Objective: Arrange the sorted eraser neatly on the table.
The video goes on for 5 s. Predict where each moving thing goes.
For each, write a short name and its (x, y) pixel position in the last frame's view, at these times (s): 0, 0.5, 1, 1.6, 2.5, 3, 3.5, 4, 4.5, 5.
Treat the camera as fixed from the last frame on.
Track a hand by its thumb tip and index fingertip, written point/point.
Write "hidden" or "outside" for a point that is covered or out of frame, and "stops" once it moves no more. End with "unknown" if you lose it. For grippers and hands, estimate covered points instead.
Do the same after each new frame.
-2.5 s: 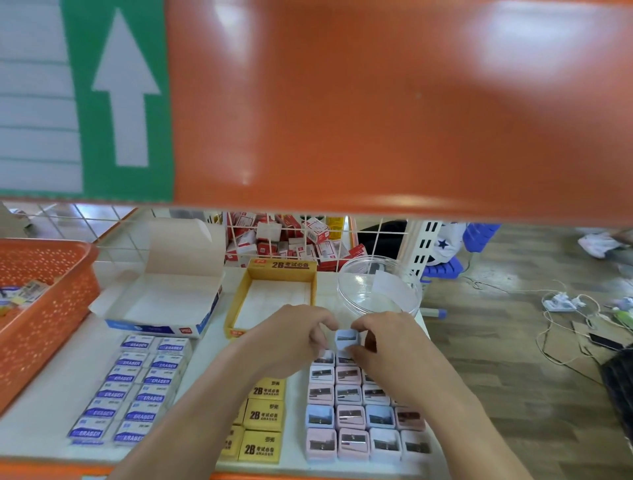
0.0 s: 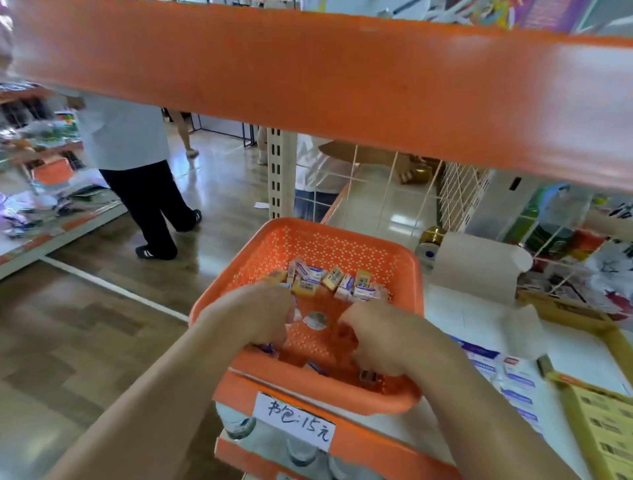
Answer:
white pencil sharpener: hidden hidden hidden (303, 332) (314, 331) (609, 367) outside outside outside outside
white pencil sharpener: hidden hidden hidden (335, 339) (374, 308) outside outside outside outside outside
right hand: (357, 349)/(346, 339) (347, 365)/(345, 346) (352, 366)/(347, 342) (327, 332)/(336, 334) (360, 308)/(358, 296) outside outside outside outside outside

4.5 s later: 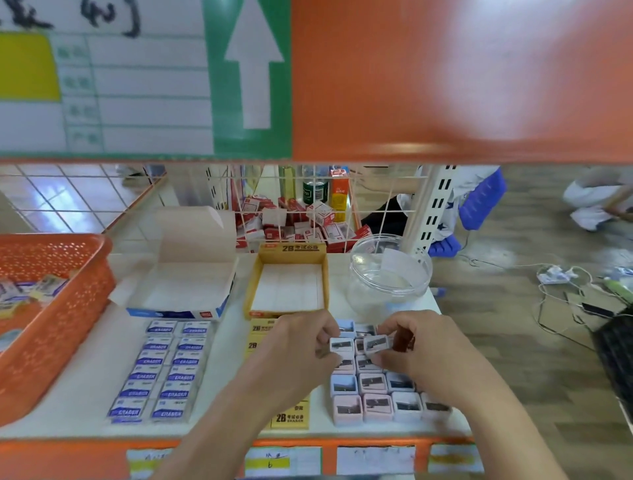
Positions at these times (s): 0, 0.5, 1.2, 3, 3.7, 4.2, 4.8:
white pencil sharpener: (376, 343) (369, 342) (351, 365) hidden hidden hidden hidden
pale blue-white pencil sharpener: hidden hidden hidden hidden hidden (30, 299) (126, 298)
left hand: (344, 350)/(343, 332) (353, 344)/(348, 299) (327, 337)/(339, 293) (19, 296)/(30, 297) (12, 322)/(22, 315) (24, 307)/(26, 298) (118, 302)/(125, 301)
right hand: (367, 353)/(370, 329) (363, 348)/(363, 325) (348, 375)/(352, 364) (44, 300)/(58, 292) (58, 315)/(69, 305) (35, 276)/(61, 263) (164, 331)/(158, 304)

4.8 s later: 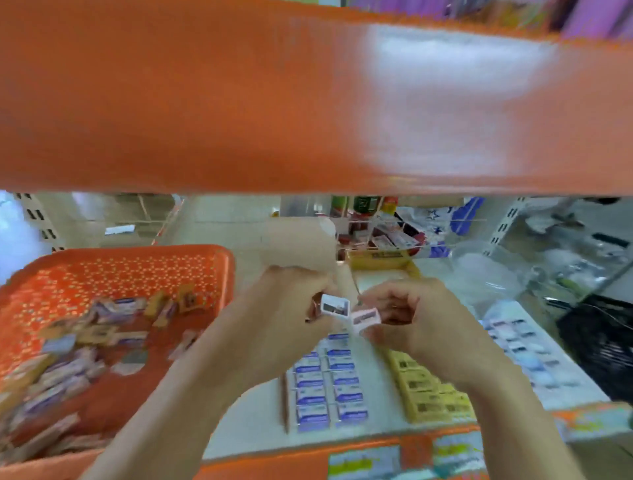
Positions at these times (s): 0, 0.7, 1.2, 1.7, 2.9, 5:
pale blue-white pencil sharpener: (335, 306) (501, 357) (497, 366) (535, 385) (534, 385) hidden
pink pencil sharpener: (365, 319) (545, 361) (528, 367) (535, 367) (534, 364) hidden
left hand: (330, 309)/(333, 308) (502, 353)/(492, 339) (492, 368)/(490, 354) (525, 393)/(524, 374) (528, 397)/(516, 384) (84, 394)/(96, 377)
right hand: (359, 336)/(354, 310) (524, 376)/(525, 362) (505, 375)/(514, 362) (514, 380)/(527, 367) (522, 372)/(528, 371) (142, 406)/(135, 397)

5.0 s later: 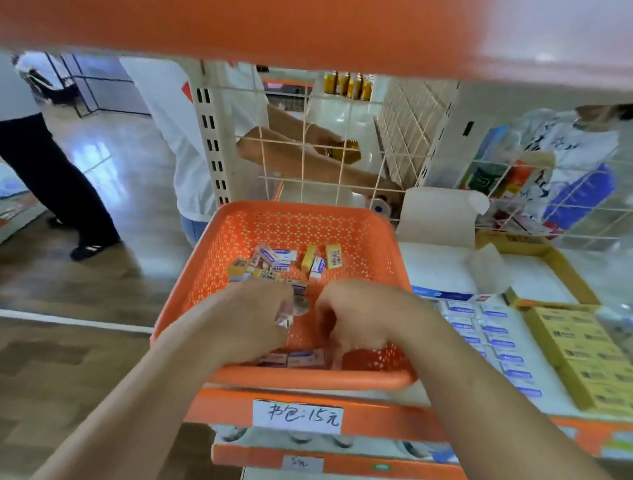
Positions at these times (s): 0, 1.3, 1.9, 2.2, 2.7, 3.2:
white and blue eraser: (285, 319) (504, 307) (485, 329) (473, 325) (469, 307) (464, 308)
white and blue eraser: hidden (547, 307) (510, 326) (509, 325) (506, 311) (499, 311)
left hand: (292, 323)/(298, 311) (518, 298)/(520, 278) (489, 306)/(469, 314) (459, 301)/(458, 310) (467, 304)/(455, 313) (469, 314)/(461, 293)
right hand: (331, 343)/(327, 334) (532, 314)/(541, 305) (506, 318)/(517, 319) (505, 320)/(521, 318) (502, 324)/(509, 305) (502, 322)/(483, 301)

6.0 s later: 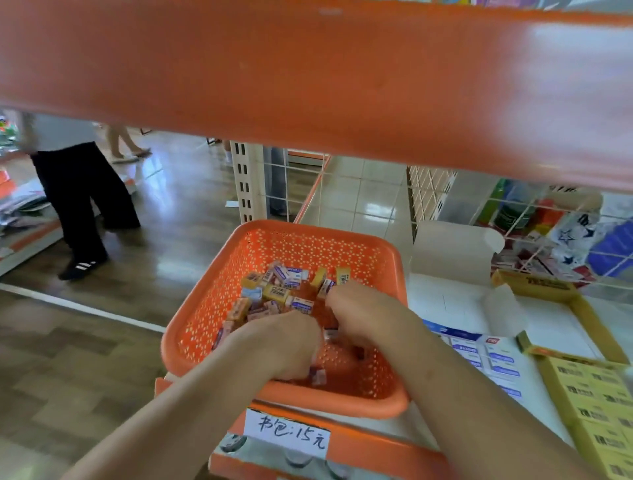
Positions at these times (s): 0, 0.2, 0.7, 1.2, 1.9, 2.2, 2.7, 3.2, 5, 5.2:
white and blue eraser: (316, 376) (317, 356) (526, 344) (518, 366) (489, 376) (485, 375) (483, 373) hidden hidden hidden
white and blue eraser: hidden (332, 290) (534, 321) (561, 379) (535, 389) (532, 386) (530, 384) (536, 387) stops
white and blue eraser: hidden hidden hidden hidden hidden hidden hidden hidden (300, 368) (352, 323)
white and blue eraser: hidden (367, 347) (367, 347) (367, 347) (367, 347) (367, 347) (367, 347) (367, 347) (348, 308) (397, 309)
left hand: (298, 356)/(303, 354) (315, 355)/(322, 345) (545, 348)/(527, 351) (496, 364)/(502, 357) (473, 379)/(472, 366) (473, 377)/(463, 358) (478, 381)/(462, 353) (535, 342)/(514, 285) (308, 341)/(308, 354) (357, 296)/(358, 319)
right hand: (334, 330)/(329, 309) (327, 297)/(317, 277) (503, 322)/(505, 310) (539, 385)/(542, 364) (516, 392)/(529, 381) (513, 385)/(530, 376) (516, 388)/(529, 378) (511, 333)/(505, 299) (352, 302)/(342, 303) (400, 315)/(391, 303)

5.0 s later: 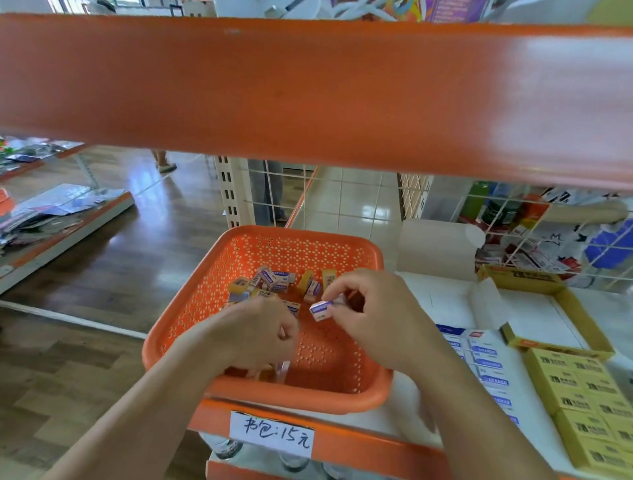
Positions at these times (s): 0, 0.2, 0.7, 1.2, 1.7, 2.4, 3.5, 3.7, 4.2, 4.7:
white and blue eraser: (283, 369) (329, 322) (477, 329) (487, 343) (478, 351) (463, 388) hidden hidden hidden hidden
white and blue eraser: (325, 308) (375, 306) (510, 335) (530, 387) (543, 371) (510, 397) (500, 393) (500, 393) hidden hidden
left hand: (290, 343)/(291, 356) (334, 296)/(334, 318) (463, 296)/(478, 303) (484, 347)/(494, 332) (465, 346)/(473, 335) (446, 375)/(457, 370) (492, 349)/(486, 306) (458, 319)/(456, 272) (250, 321)/(265, 314) (253, 347)/(254, 338)
right hand: (329, 302)/(318, 303) (376, 312)/(366, 301) (499, 349)/(507, 323) (525, 372)/(528, 354) (516, 356)/(512, 348) (497, 403)/(510, 391) (489, 333)/(483, 297) (453, 318)/(446, 274) (303, 299)/(299, 289) (301, 314)/(284, 309)

